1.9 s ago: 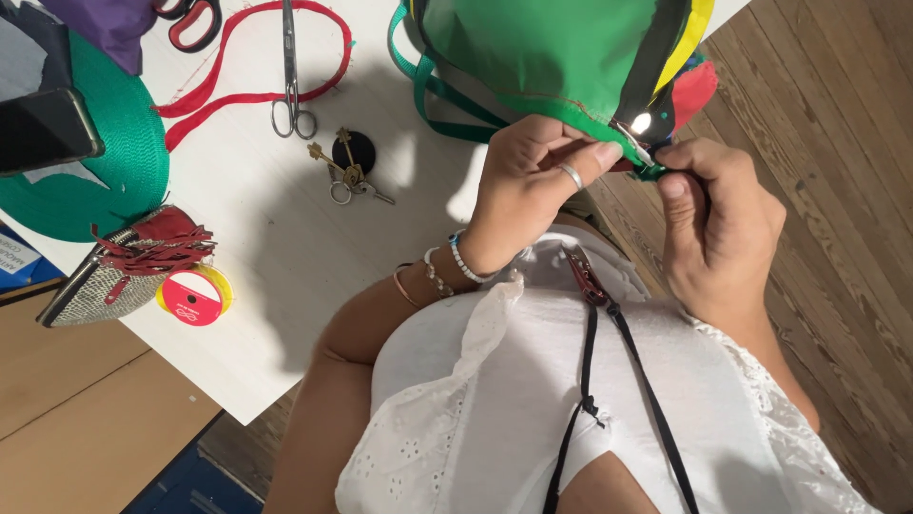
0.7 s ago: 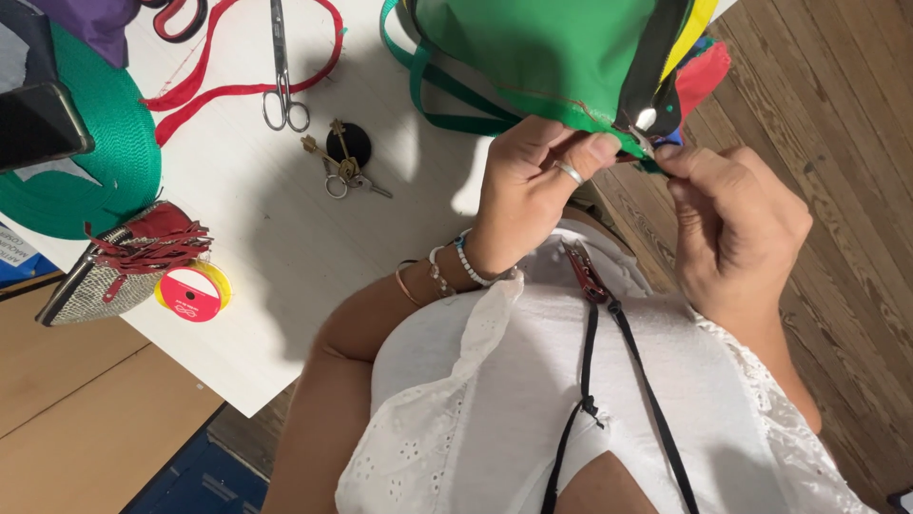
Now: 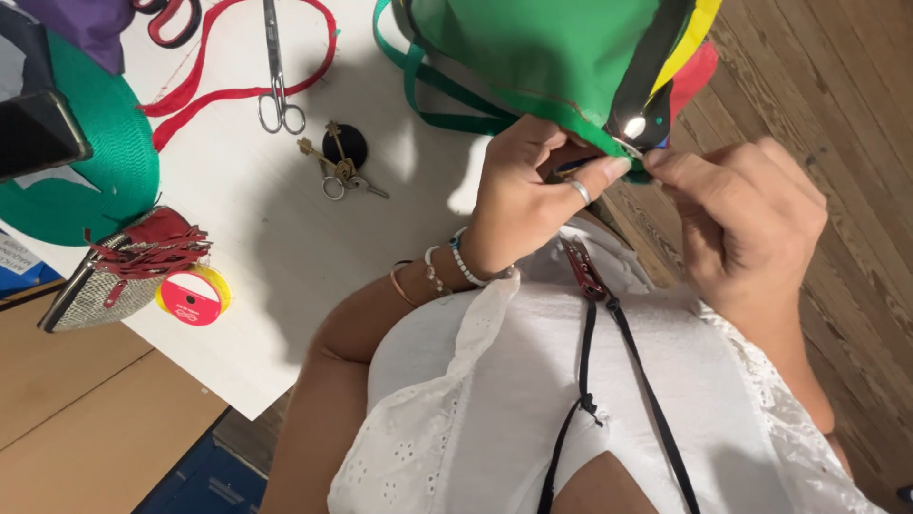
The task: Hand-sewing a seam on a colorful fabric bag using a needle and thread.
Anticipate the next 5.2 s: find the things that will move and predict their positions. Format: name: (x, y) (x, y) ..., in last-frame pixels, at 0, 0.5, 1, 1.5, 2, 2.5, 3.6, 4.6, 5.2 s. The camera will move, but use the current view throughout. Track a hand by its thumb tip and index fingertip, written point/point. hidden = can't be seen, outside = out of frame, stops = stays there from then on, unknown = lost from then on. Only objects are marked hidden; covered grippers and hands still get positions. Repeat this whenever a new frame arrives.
green multicolored fabric bag: (559, 57) (558, 50) (556, 56) (544, 51) (552, 57) (539, 57) (527, 62) (534, 62) (539, 68)
green-handled thread snips: (643, 166) (647, 172) (649, 172) (652, 178) (653, 175) (650, 170) (643, 172) (651, 183) (633, 177)
left hand: (625, 164)/(607, 150) (624, 166)/(613, 144) (625, 168)/(609, 153) (618, 164)/(603, 151) (625, 165)/(604, 154) (622, 161)/(605, 144) (611, 164)/(598, 152) (607, 165)/(599, 155) (613, 170)/(592, 166)
right hand: (685, 161)/(655, 168) (664, 185)/(660, 163) (663, 184)/(656, 168) (652, 193)/(659, 168) (648, 189)/(656, 165) (656, 185)/(665, 174) (647, 185)/(654, 170) (640, 190)/(654, 175) (636, 206)/(644, 188)

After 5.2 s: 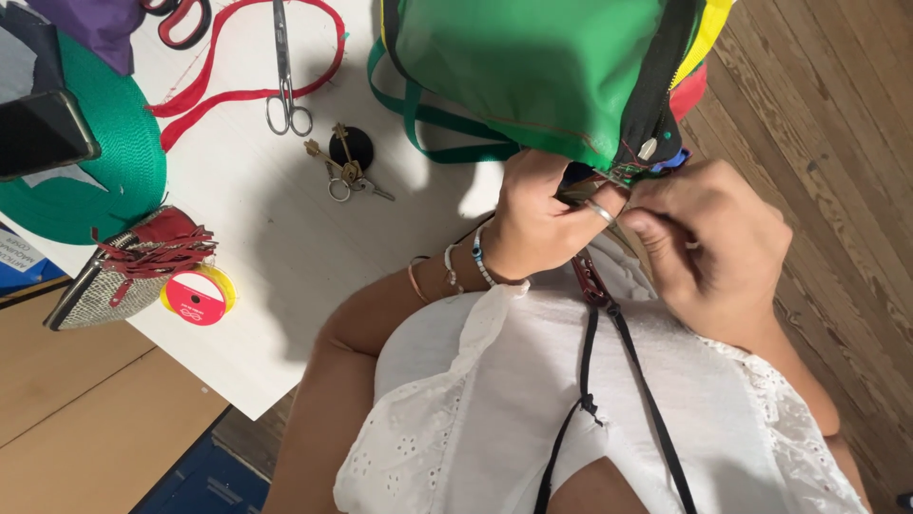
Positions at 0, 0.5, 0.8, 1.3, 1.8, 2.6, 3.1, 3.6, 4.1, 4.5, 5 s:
green multicolored fabric bag: (545, 76) (525, 67) (526, 68) (526, 58) (528, 67) (557, 68) (535, 97) (542, 102) (560, 111) (552, 110) (549, 109)
green-handled thread snips: (636, 184) (749, 261) (753, 278) (704, 183) (661, 194) (633, 197) (635, 196) (634, 194) (642, 201) (653, 209) (633, 204)
left hand: (617, 177)/(596, 172) (631, 175)/(599, 167) (636, 179)/(599, 184) (628, 185)/(605, 148) (620, 180)/(607, 167) (607, 189)/(604, 177) (591, 183)/(582, 192) (599, 186)/(588, 182) (610, 200)/(612, 186) (604, 198)/(603, 187) (606, 205)/(607, 195)
right hand: (640, 212)/(647, 195) (765, 270)/(754, 241) (762, 293)/(757, 262) (702, 192)/(715, 173) (662, 206)/(673, 191) (649, 208)/(646, 208) (636, 201)/(651, 193) (645, 199)/(655, 193) (650, 206)/(668, 201) (660, 210)/(672, 209) (639, 208)/(651, 204)

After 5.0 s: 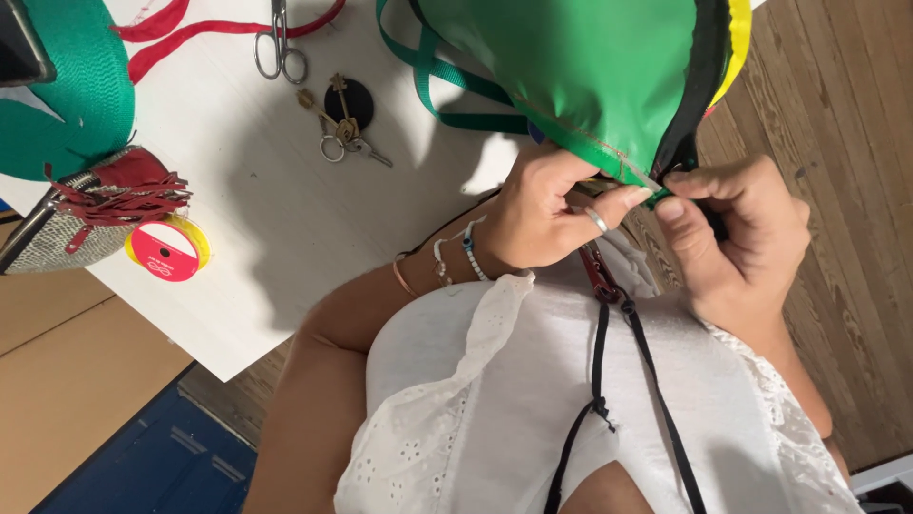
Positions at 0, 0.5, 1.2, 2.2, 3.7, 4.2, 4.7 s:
green multicolored fabric bag: (591, 77) (598, 74) (574, 63) (525, 50) (546, 70) (551, 71) (563, 76)
green-handled thread snips: (662, 194) (666, 193) (652, 178) (613, 157) (621, 172) (625, 178) (632, 190)
left hand: (639, 192)/(640, 182) (641, 189)/(637, 178) (643, 203)/(614, 192) (581, 128)/(588, 105) (601, 165)/(570, 149) (606, 169)/(575, 164) (612, 177)/(566, 175)
right hand: (668, 199)/(681, 195) (678, 201)/(687, 200) (668, 183)/(680, 187) (625, 161)/(632, 146) (634, 180)/(645, 175) (639, 187)/(649, 182) (647, 197)/(654, 197)

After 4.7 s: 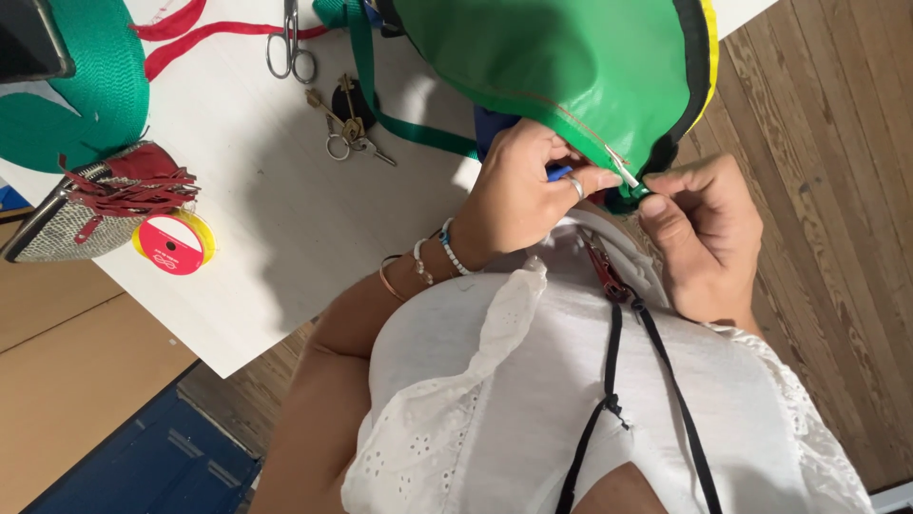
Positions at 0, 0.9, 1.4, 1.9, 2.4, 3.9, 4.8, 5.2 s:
green-handled thread snips: (638, 190) (635, 180) (633, 182) (613, 164) (620, 183) (614, 182) (631, 180) (638, 186)
left hand: (617, 176)/(572, 173) (618, 187)/(612, 173) (621, 194)/(605, 192) (598, 174)/(590, 165) (599, 164)/(576, 136) (586, 152)/(581, 153) (596, 167)/(572, 163) (602, 171)/(581, 161)
right hand: (652, 197)/(660, 197) (644, 190)/(667, 188) (654, 194)/(671, 193) (630, 169)/(631, 150) (636, 187)/(630, 166) (634, 190)/(625, 164) (649, 189)/(639, 171) (657, 193)/(647, 179)

